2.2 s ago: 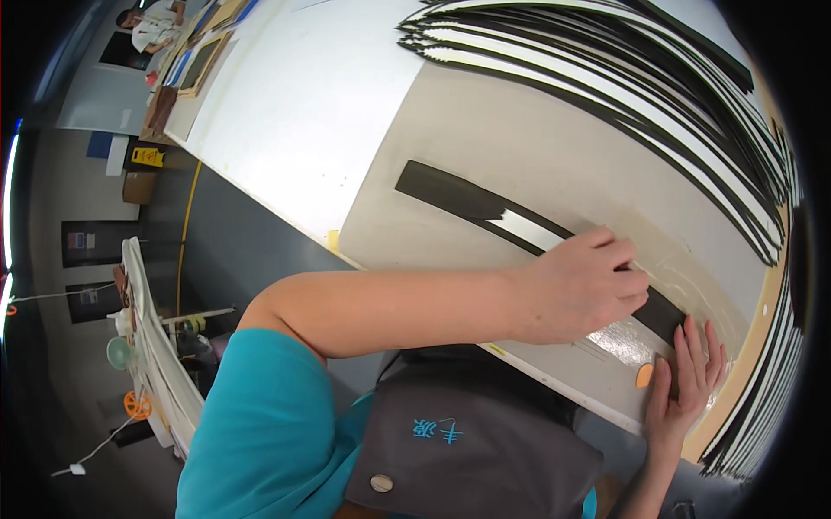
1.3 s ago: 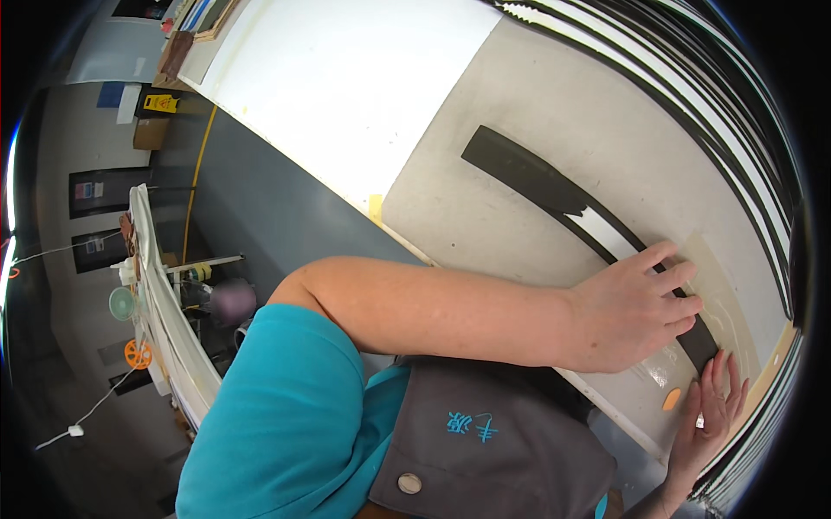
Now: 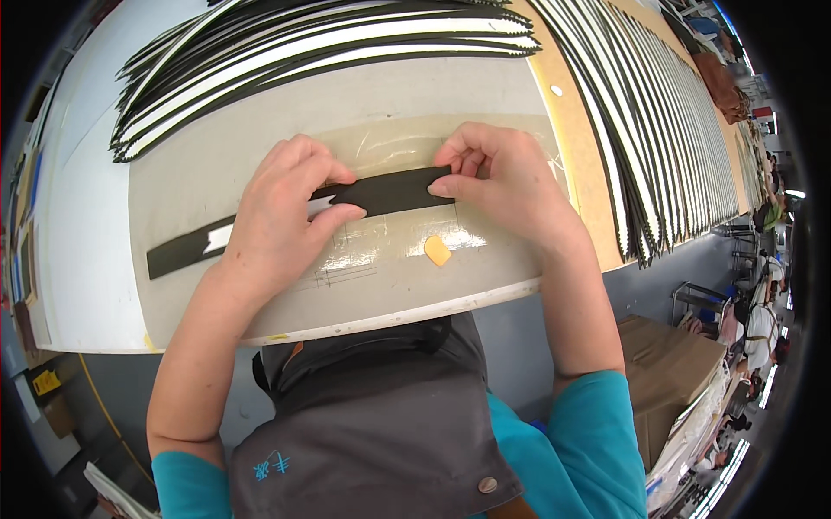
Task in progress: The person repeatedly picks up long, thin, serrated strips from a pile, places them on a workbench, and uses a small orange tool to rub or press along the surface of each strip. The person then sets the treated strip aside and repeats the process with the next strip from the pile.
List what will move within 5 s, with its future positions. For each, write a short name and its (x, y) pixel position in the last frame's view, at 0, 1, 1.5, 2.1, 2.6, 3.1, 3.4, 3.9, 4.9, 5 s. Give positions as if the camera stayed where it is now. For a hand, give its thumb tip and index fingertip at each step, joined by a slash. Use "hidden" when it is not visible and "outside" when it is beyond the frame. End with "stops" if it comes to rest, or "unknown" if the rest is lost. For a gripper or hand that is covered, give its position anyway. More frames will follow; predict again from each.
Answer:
black and white serrated strip: (301, 210) (304, 212) (317, 203) (290, 209) (287, 214) (297, 210) (299, 208) (299, 211) (287, 214) (289, 212)
left hand: (342, 212)/(344, 175) (341, 234)/(366, 211) (323, 225)/(349, 202) (308, 224)/(318, 208) (319, 224)/(338, 206) (320, 230)/(335, 200) (319, 229)/(335, 199) (319, 230)/(336, 202) stops
right hand: (441, 190)/(442, 167) (457, 230)/(449, 209) (446, 219)/(442, 207) (456, 213)/(447, 199) (463, 217)/(454, 201) (462, 222)/(449, 203) (459, 223)/(447, 205) (461, 220)/(450, 205) (474, 224)/(466, 200) (477, 223)/(470, 199)

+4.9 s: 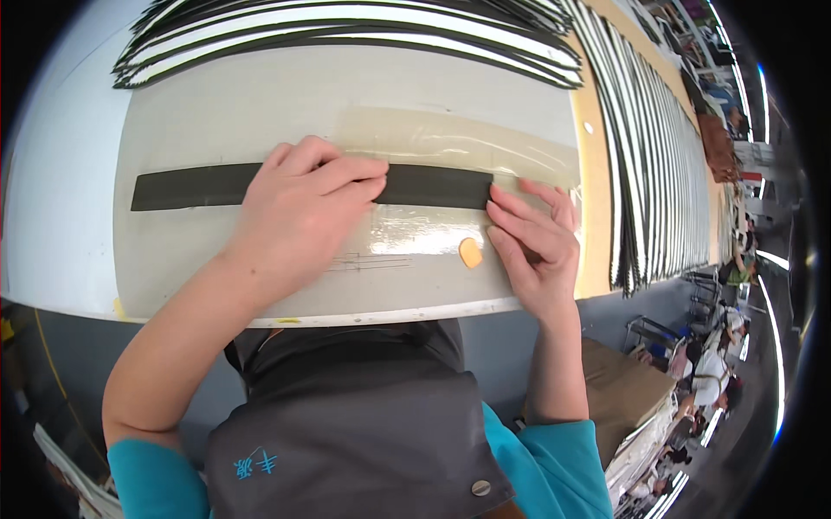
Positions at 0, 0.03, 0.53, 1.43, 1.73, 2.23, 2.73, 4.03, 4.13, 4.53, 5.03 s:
small orange chalk tool: (470, 253) (470, 253) (473, 254) (408, 166) (434, 163) (414, 158) (414, 161) (412, 163) (408, 163) (402, 161) (494, 251)
left hand: (355, 207)/(374, 184) (355, 206)/(375, 185) (357, 201)/(386, 182) (365, 208)/(393, 187) (363, 208)/(389, 186) (365, 207)/(390, 187) (366, 208)/(389, 188) (362, 210)/(391, 188) (361, 210)/(390, 189) (356, 212)/(382, 192) (251, 199)/(242, 148)
right hand: (500, 233)/(499, 210) (504, 233)/(504, 210) (474, 256)/(489, 243) (418, 149)/(427, 148) (447, 146)/(449, 140) (426, 149)/(437, 143) (428, 148)/(439, 144) (425, 153)/(436, 151) (421, 152)/(432, 150) (414, 152)/(426, 151) (507, 218)/(517, 196)

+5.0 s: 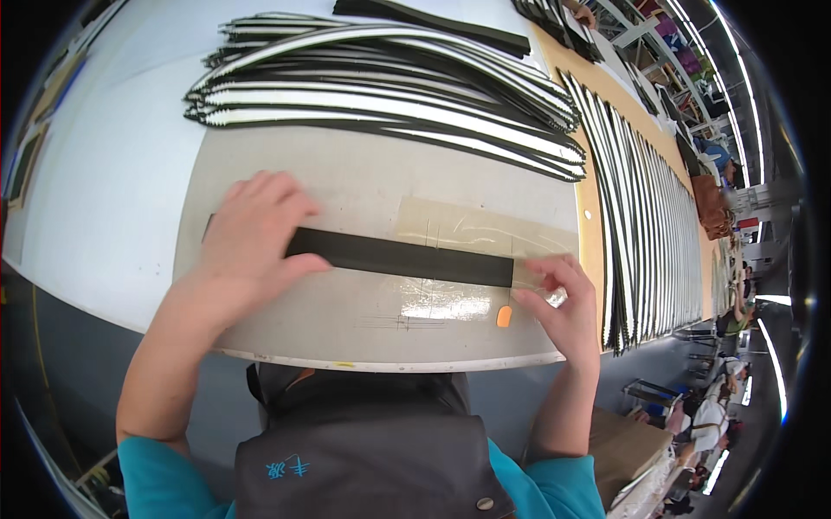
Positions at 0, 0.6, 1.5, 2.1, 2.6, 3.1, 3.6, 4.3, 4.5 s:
black and white serrated strip: (366, 253) (444, 181) (427, 167) stops
black and white serrated strip: (396, 126) (396, 126) (393, 122) (387, 182) (416, 255) (426, 262) (436, 263) (428, 263) (426, 262)
left hand: (307, 261)/(306, 217) (346, 144)/(341, 139) (343, 131)/(330, 105) (205, 188)/(208, 181) (343, 278)/(364, 254) (393, 288)/(424, 261) (412, 271)/(434, 258) (472, 286)/(490, 272) (473, 284)/(492, 272)
right hand: (511, 289)/(520, 272) (554, 193)/(558, 182) (536, 163)/(552, 154) (560, 209)/(579, 206) (537, 298)/(559, 264) (520, 317)/(547, 280) (524, 312)/(552, 279) stops

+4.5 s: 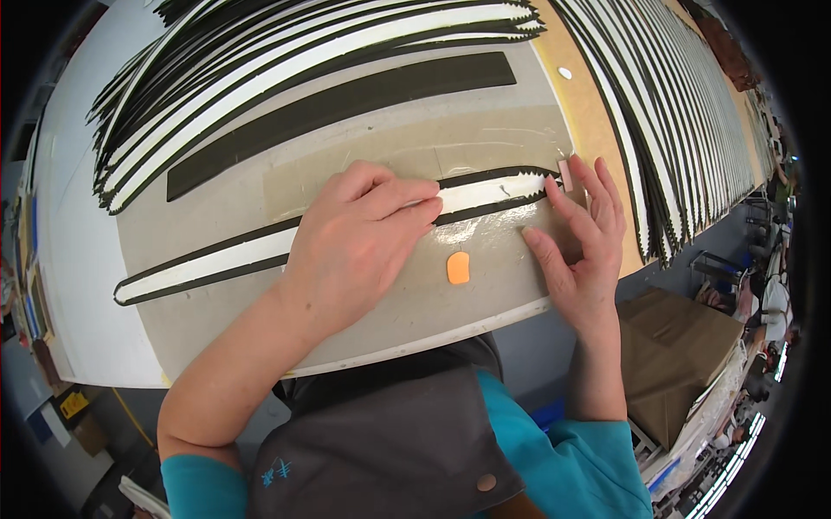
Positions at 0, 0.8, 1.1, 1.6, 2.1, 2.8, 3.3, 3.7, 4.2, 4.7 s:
black and white serrated strip: (335, 230) (302, 232) (291, 236) (249, 248) (261, 247) (262, 249) (282, 242) (274, 246) (283, 238) (258, 249)
left hand: (417, 230)/(435, 207) (406, 225)/(442, 199) (414, 224)/(448, 200) (440, 228)/(429, 175) (406, 222)/(416, 189) (361, 238)/(374, 207) (362, 242)/(371, 207) (365, 241)/(377, 209) (347, 260)/(362, 215) (356, 245)/(351, 212)
right hand: (526, 233)/(549, 182) (487, 196)/(499, 165) (474, 195)/(473, 183) (471, 223)/(456, 184) (453, 261)/(445, 207) (452, 236)/(440, 201) (455, 241)/(436, 208) (456, 241)/(439, 205) (439, 254)/(417, 203) (441, 226)/(426, 183)

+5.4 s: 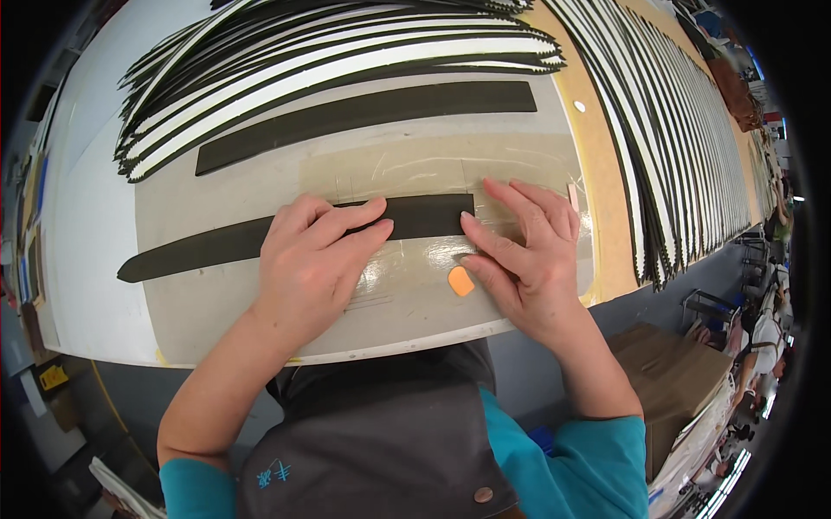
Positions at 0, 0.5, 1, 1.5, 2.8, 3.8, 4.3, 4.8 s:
black and white serrated strip: (301, 231) (308, 236) (298, 239) (289, 242) (271, 239) (262, 243) stops
small orange chalk tool: (461, 280) (461, 280) (461, 280) (461, 280) (467, 278) (373, 184) (375, 236) (379, 232)
left hand: (367, 244)/(383, 227) (362, 247)/(376, 230) (358, 252)/(378, 231) (336, 253)/(357, 228) (335, 254)/(363, 224) (347, 259)/(367, 232) stops
right hand: (469, 263)/(469, 226) (462, 256)/(455, 210) (472, 250)/(455, 211) (477, 250)/(465, 212) (474, 283)/(481, 263) (381, 182)/(397, 176) (388, 224)/(402, 220) (390, 226)/(403, 224)

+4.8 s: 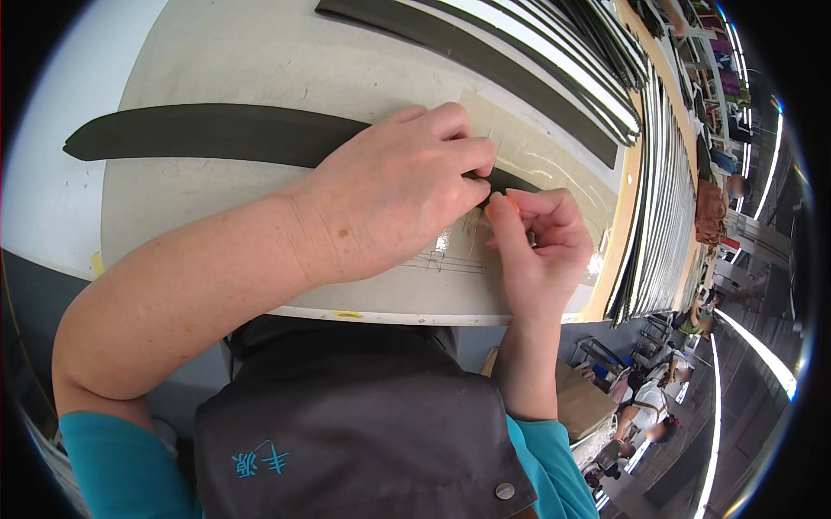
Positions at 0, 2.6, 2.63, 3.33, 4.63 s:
black and white serrated strip: (318, 140) (444, 180) (446, 180) (452, 179) (438, 177)
small orange chalk tool: (503, 204) (498, 272) stops
left hand: (438, 203)/(469, 190) (144, 115)/(156, 72) (149, 116)/(160, 73) (142, 118)/(152, 80) (487, 215)/(530, 210)
right hand: (494, 198)/(510, 203) (551, 259)/(578, 232) (551, 260)/(579, 233) (553, 255)/(578, 231) (566, 245)/(595, 227)

